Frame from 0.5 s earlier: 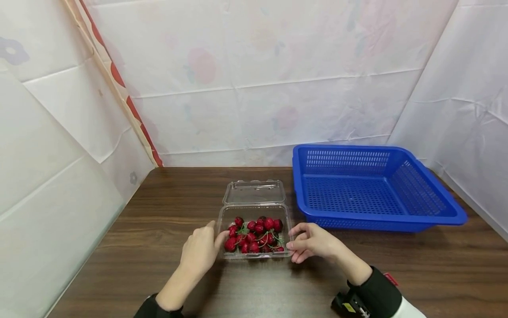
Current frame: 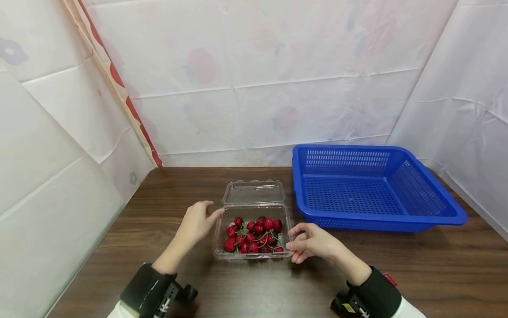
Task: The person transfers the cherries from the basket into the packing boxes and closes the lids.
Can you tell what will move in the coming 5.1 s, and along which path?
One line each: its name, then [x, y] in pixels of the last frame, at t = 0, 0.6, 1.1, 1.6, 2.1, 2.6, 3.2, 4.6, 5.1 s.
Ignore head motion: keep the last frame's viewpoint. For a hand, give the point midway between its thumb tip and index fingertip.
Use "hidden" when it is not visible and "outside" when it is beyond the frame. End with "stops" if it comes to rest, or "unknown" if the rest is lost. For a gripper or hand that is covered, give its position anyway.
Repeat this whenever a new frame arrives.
left hand: [210, 208] [215, 197] [218, 199] [217, 195] [215, 195] [213, 197] [211, 203] [207, 213] [209, 214]
right hand: [281, 242] [281, 243] [281, 243] [281, 242] [281, 242] [281, 242] [281, 242] [282, 218] [278, 229]

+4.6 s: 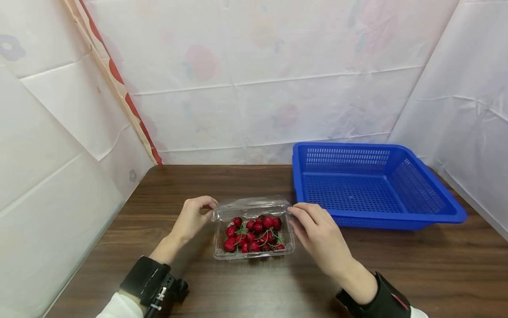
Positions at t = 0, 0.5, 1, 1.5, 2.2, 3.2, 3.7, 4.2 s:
left hand: [208, 211] [209, 212] [207, 208] [231, 224] [237, 242] [237, 247] stops
right hand: [283, 216] [279, 227] [278, 231] [279, 240] [281, 249] [285, 238] [283, 242] [283, 242]

